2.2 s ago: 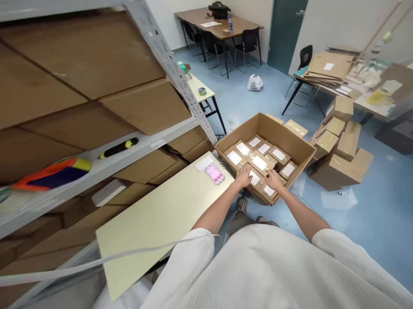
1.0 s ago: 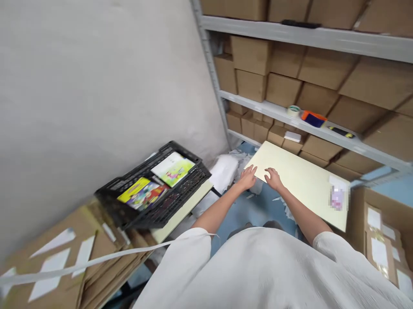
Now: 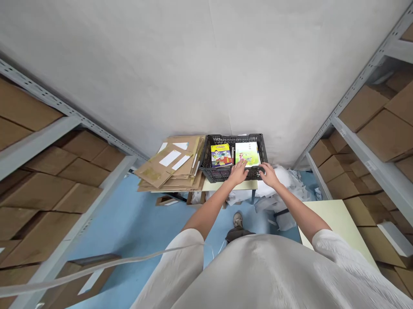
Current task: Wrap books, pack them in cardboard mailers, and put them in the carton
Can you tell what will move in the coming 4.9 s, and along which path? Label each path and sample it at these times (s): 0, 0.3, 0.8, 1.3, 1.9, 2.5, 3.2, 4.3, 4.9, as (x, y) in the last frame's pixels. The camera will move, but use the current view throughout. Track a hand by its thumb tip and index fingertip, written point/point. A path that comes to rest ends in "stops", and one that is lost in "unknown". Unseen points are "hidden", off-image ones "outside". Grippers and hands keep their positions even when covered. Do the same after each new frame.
white and green picture book: (247, 154) (247, 154) (245, 154) (241, 156) (238, 143) (292, 158) (332, 225) (329, 218) (336, 216)
left hand: (247, 170)/(248, 161) (240, 160)/(242, 154) (238, 159)/(241, 154) (230, 159)/(233, 153) (230, 142)/(232, 134) (281, 152)/(285, 145) (323, 212)/(329, 210) (309, 219)/(319, 219) (329, 229)/(336, 226)
right hand: (260, 171)/(258, 165) (250, 159)/(248, 155) (247, 160)/(248, 156) unknown

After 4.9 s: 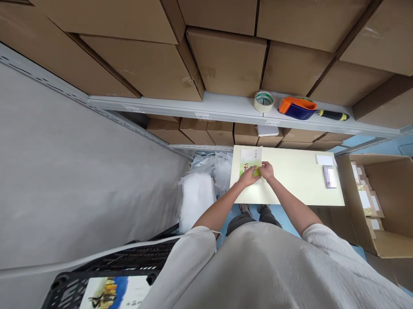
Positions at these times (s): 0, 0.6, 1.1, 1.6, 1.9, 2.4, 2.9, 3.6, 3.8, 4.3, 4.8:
left hand: (260, 177)/(258, 166) (243, 171)/(244, 161) (244, 174)/(245, 165) (249, 182)/(248, 171) (256, 180)/(252, 170) (258, 174)/(257, 162) (238, 178)/(238, 167) (242, 184)/(242, 171) (241, 184)/(242, 171) (242, 179)/(245, 168) (267, 172)/(271, 165)
right hand: (259, 168)/(260, 164) (251, 167)/(249, 166) (260, 174)/(260, 170) (260, 171)/(262, 169) (262, 170)/(264, 169) (256, 165)/(255, 164) (254, 178)/(254, 174) (253, 183)/(251, 173) (254, 183)/(251, 172) (258, 179)/(254, 171) (317, 149)/(315, 142)

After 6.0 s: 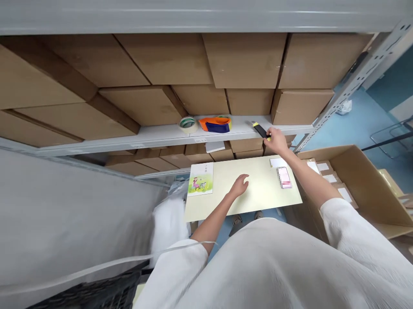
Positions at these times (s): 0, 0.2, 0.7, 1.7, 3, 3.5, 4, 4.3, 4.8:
black and yellow utility knife: (262, 132) (272, 156) (276, 185) (278, 190) stops
orange and blue tape dispenser: (215, 125) (215, 125) (215, 125) (215, 125) (245, 156) (261, 175) (264, 179) stops
left hand: (247, 182)/(250, 176) (249, 183)/(253, 178) (250, 190)/(253, 184) (235, 186)/(238, 180) (231, 188)/(236, 183) (241, 193)/(245, 188) (242, 195)/(246, 191) (242, 191)/(246, 186) (221, 200)/(222, 192)
right hand: (265, 139)/(266, 135) (273, 163)/(275, 161) (276, 190)/(277, 187) (244, 151)/(243, 147) (248, 166)/(249, 163) (262, 182)/(263, 180) (264, 187)/(264, 185) (264, 184)/(265, 182) (236, 182)/(235, 181)

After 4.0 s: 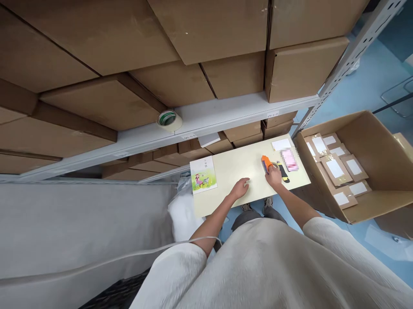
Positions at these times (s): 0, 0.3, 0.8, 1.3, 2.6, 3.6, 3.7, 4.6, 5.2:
translucent white wrapping sheet: hidden hidden hidden hidden (187, 208) (163, 215) (156, 214) (206, 190) (216, 187)
left hand: (247, 185)/(250, 179) (246, 181)/(249, 175) (226, 194)/(226, 185) (193, 221)/(192, 213) (200, 210)/(197, 208) (177, 216)/(176, 213) (171, 217)/(169, 213) (209, 197)/(207, 187) (218, 199)/(216, 187)
right hand: (268, 173)/(268, 170) (267, 170)/(269, 167) (238, 174)/(236, 173) (191, 205)/(191, 205) (190, 200)/(185, 200) (158, 206)/(154, 204) (154, 204)/(150, 201) (226, 180)/(225, 172) (235, 178)/(233, 171)

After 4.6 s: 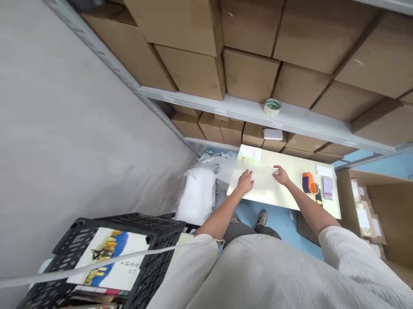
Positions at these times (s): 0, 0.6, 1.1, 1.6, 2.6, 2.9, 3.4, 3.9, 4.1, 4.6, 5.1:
white and green picture book: (248, 159) (248, 159) (248, 160) (248, 161) (266, 172) (262, 178) (262, 178) (260, 178) stops
translucent white wrapping sheet: (250, 174) (256, 177) (250, 177) (249, 178) (254, 179) (255, 179) (256, 181) (256, 180) stops
left hand: (252, 181)/(252, 172) (255, 187)/(255, 177) (246, 184)/(249, 173) (246, 185)/(250, 175) (247, 180)/(247, 170) (255, 185)/(254, 175) (257, 197)/(257, 178) (255, 195)/(253, 177) (255, 194)/(252, 176) (252, 187)/(253, 175) (257, 189)/(263, 181)
right hand: (273, 174)/(273, 168) (276, 177)/(275, 171) (256, 165)/(259, 160) (255, 162)/(256, 162) (273, 173)/(275, 174) (271, 180)/(271, 179) (276, 186)/(280, 185) (277, 185)/(279, 185) (278, 185)/(280, 185) (264, 184)/(264, 180) (270, 182)/(270, 180)

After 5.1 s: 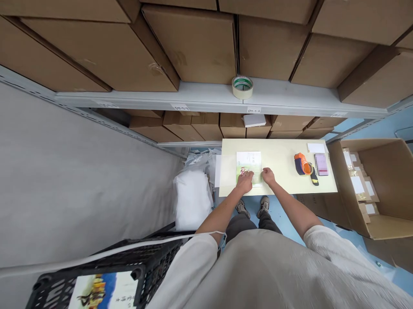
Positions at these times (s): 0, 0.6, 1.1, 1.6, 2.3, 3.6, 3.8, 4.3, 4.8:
white and green picture book: (249, 168) (258, 166) (250, 163) (242, 167) (242, 168) (241, 167) (239, 165) (236, 160) (235, 158)
translucent white wrapping sheet: (245, 171) (258, 166) (250, 164) (241, 168) (242, 169) (241, 168) (239, 166) (236, 161) (235, 159)
left hand: (249, 183)/(254, 173) (261, 173)/(262, 167) (251, 168)/(250, 166) (231, 171)/(232, 170) (235, 187)/(235, 176) (234, 186)/(233, 174) (232, 183)/(231, 172) (230, 179)/(231, 168) (260, 181)/(261, 171)
right hand: (262, 173)/(262, 170) (266, 167)/(270, 169) (259, 163)/(255, 168) (254, 175)/(253, 173) (254, 182)/(253, 179) (251, 184)/(250, 179) (248, 181)/(248, 177) (248, 175)/(248, 172) (294, 179)/(294, 177)

